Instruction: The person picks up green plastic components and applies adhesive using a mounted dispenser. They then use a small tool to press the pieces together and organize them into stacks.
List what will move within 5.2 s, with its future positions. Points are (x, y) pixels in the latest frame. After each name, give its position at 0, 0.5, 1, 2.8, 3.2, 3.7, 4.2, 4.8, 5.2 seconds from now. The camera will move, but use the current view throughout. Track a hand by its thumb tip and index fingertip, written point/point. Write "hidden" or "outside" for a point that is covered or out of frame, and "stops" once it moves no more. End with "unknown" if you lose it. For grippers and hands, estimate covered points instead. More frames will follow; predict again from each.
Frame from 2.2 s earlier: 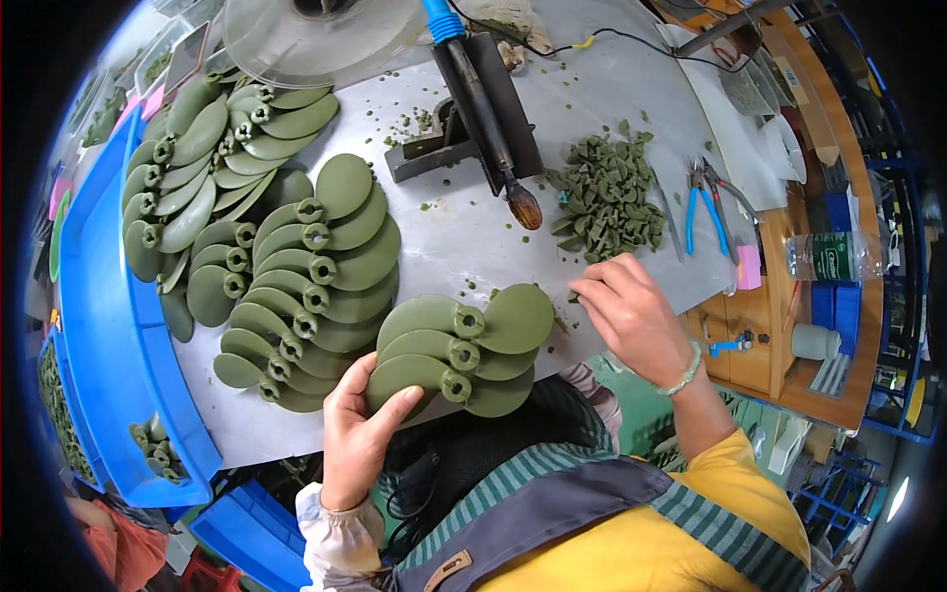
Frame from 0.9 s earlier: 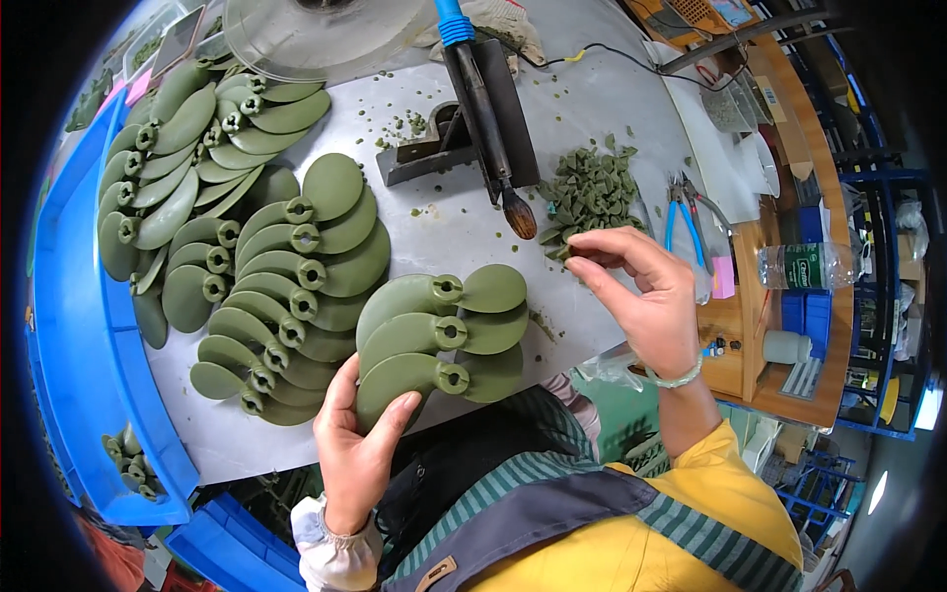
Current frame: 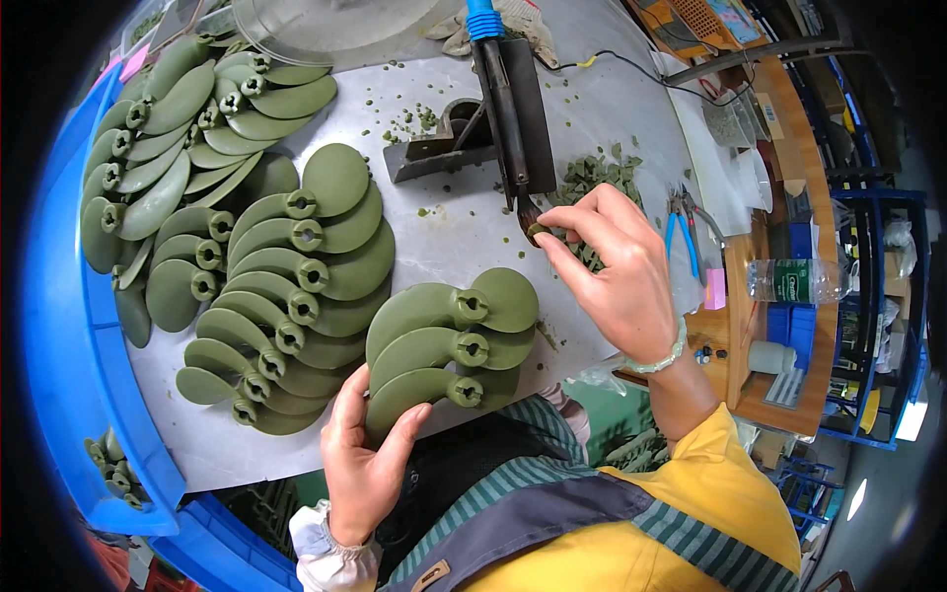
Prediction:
bunch of three green plastic propellers: (460, 349) (465, 348) (466, 349) (465, 353) (435, 350) (428, 350) stops
small green plastic piece: (536, 231) (533, 229) (534, 227) (482, 306) (441, 293) (432, 293) (433, 289) (434, 283) (428, 282)
small green plastic piece: hidden hidden hidden hidden (585, 284) (569, 291) (582, 300) stops
left hand: (423, 411)/(386, 355) (428, 411)/(389, 353) (430, 410)/(389, 355) (425, 413)/(389, 362) (403, 411)/(366, 363) (396, 411)/(359, 364) unknown
right hand: (557, 241)/(558, 222) (554, 242)/(558, 226) (552, 241)/(559, 224) (557, 282)/(563, 268) (601, 295)/(599, 281) (581, 301)/(581, 282) (588, 302)/(587, 280) (595, 308)/(591, 293) (597, 312)/(585, 295)

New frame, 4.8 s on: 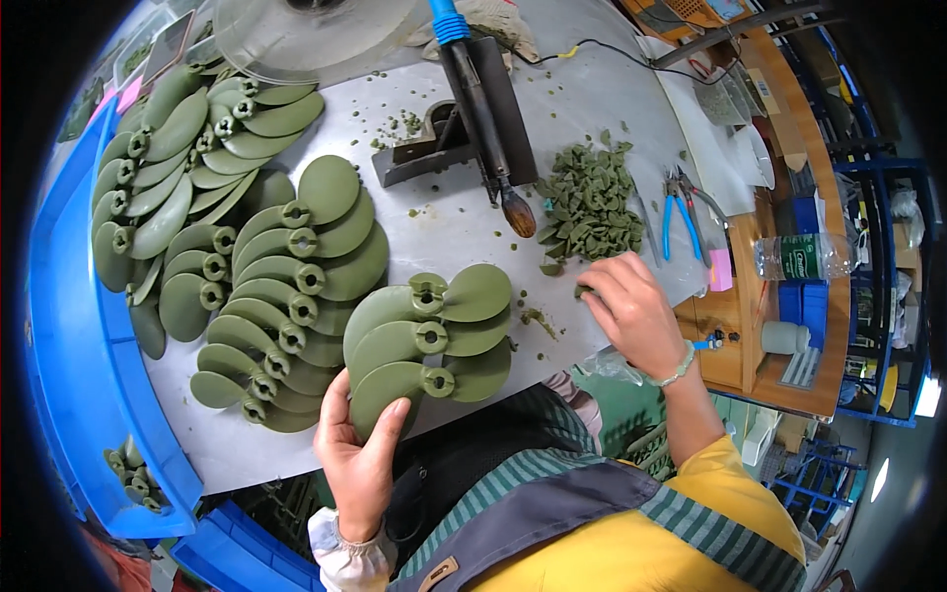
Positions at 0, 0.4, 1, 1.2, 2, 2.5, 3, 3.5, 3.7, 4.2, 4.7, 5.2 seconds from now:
bunch of three green plastic propellers: (428, 339) (425, 339) (425, 330) (426, 329) (429, 325) (432, 326) (432, 326) (433, 326) (434, 327) (436, 328) (409, 333) (402, 333)
small green plastic piece: (428, 281) (422, 280) (423, 270) (424, 270) (432, 265) (435, 265) (435, 265) (443, 264) (446, 265) (447, 269) (400, 279) (388, 280)
small green plastic piece: (582, 290) (578, 292) (550, 226) (537, 224) (518, 219) (517, 218) (516, 218) (467, 285) (448, 308) (458, 311) (411, 321) (397, 322)
small green plastic piece: hidden hidden hidden hidden hidden hidden hidden hidden hidden hidden (542, 269) (565, 273)
left hand: (402, 404)/(365, 360) (401, 407)/(359, 362) (401, 400)/(356, 357) (402, 399)/(357, 356) (405, 394)/(359, 353) (407, 394)/(362, 351) (407, 395)/(362, 352) (412, 396)/(368, 351) (416, 397)/(374, 352) (410, 396)/(366, 354) (383, 400)/(339, 362) (371, 399)/(333, 359)
right hand: (592, 296)/(587, 280) (592, 299)/(579, 282) (560, 241)/(564, 221) (551, 238)/(556, 219) (538, 233)/(541, 214) (538, 230)/(540, 214) (536, 228)/(535, 207) (493, 294)/(492, 269) (473, 318)/(472, 293) (489, 313)/(494, 288) (556, 282)/(549, 262) (564, 289)/(564, 271)

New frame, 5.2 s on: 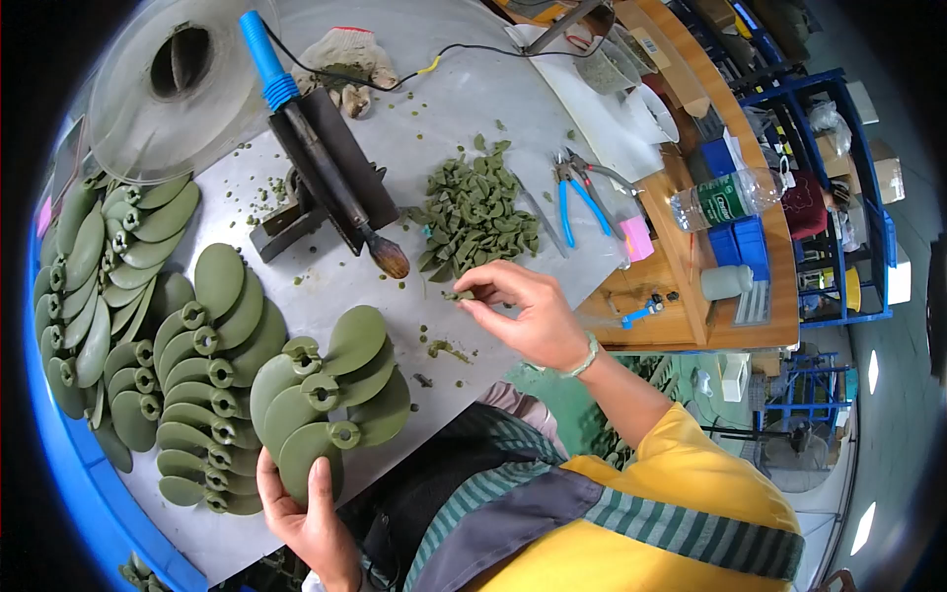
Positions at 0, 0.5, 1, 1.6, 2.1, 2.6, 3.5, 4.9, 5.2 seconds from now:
small green plastic piece: (299, 346) (306, 339) (307, 340) (308, 339) (310, 339) (316, 331) (304, 328) (306, 319) (307, 318)
small green plastic piece: (318, 385) (325, 376) (326, 376) (327, 375) (328, 374) (334, 365) (329, 363) (330, 351) (330, 348)
small green plastic piece: (465, 295) (467, 303) (468, 306) (468, 308) (473, 308) (464, 301) (448, 274) (397, 259) (395, 257)
right hand: (469, 310)/(463, 293) (483, 308)/(474, 291) (484, 313)/(467, 297) (488, 319)/(469, 299) (486, 309)/(474, 290) (483, 303)/(469, 289) (460, 284)/(456, 264) (420, 265)/(416, 246) (419, 263)/(414, 245)

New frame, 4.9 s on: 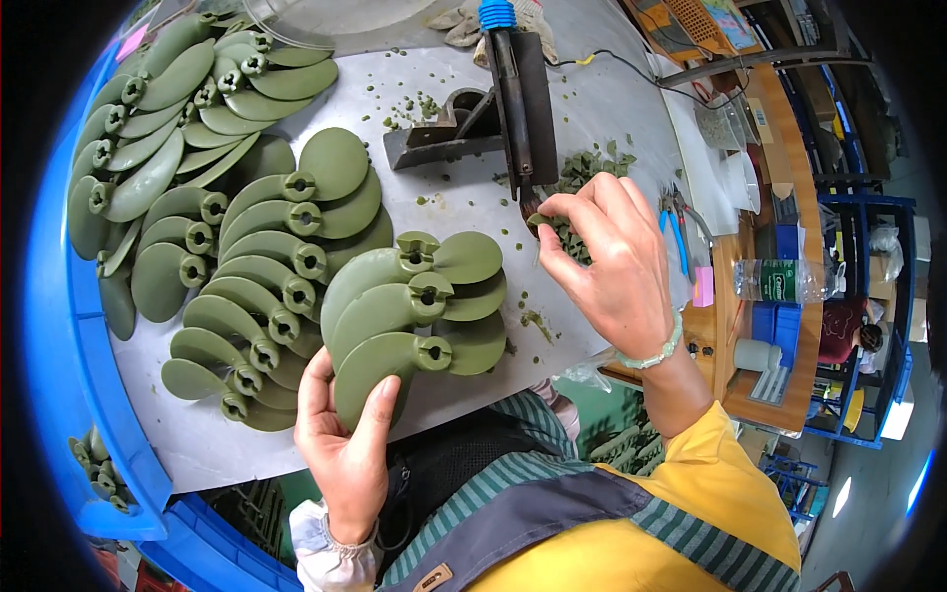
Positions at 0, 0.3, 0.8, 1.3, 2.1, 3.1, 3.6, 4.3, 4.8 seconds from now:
bunch of three green plastic propellers: (417, 309) (418, 308) (418, 309) (418, 309) (420, 310) (441, 415) (482, 410) (459, 371) (408, 402)
small green plastic piece: (431, 283) (431, 280) (433, 281) (433, 281) (450, 280) hidden hidden hidden hidden
left hand: (390, 381)/(343, 335) (390, 380)/(343, 334) (390, 381)/(343, 336) (391, 381)/(344, 336) (402, 386)/(357, 336) (394, 452)/(368, 394) (455, 412)/(432, 339) (404, 437)/(367, 365) (375, 487)/(341, 452)

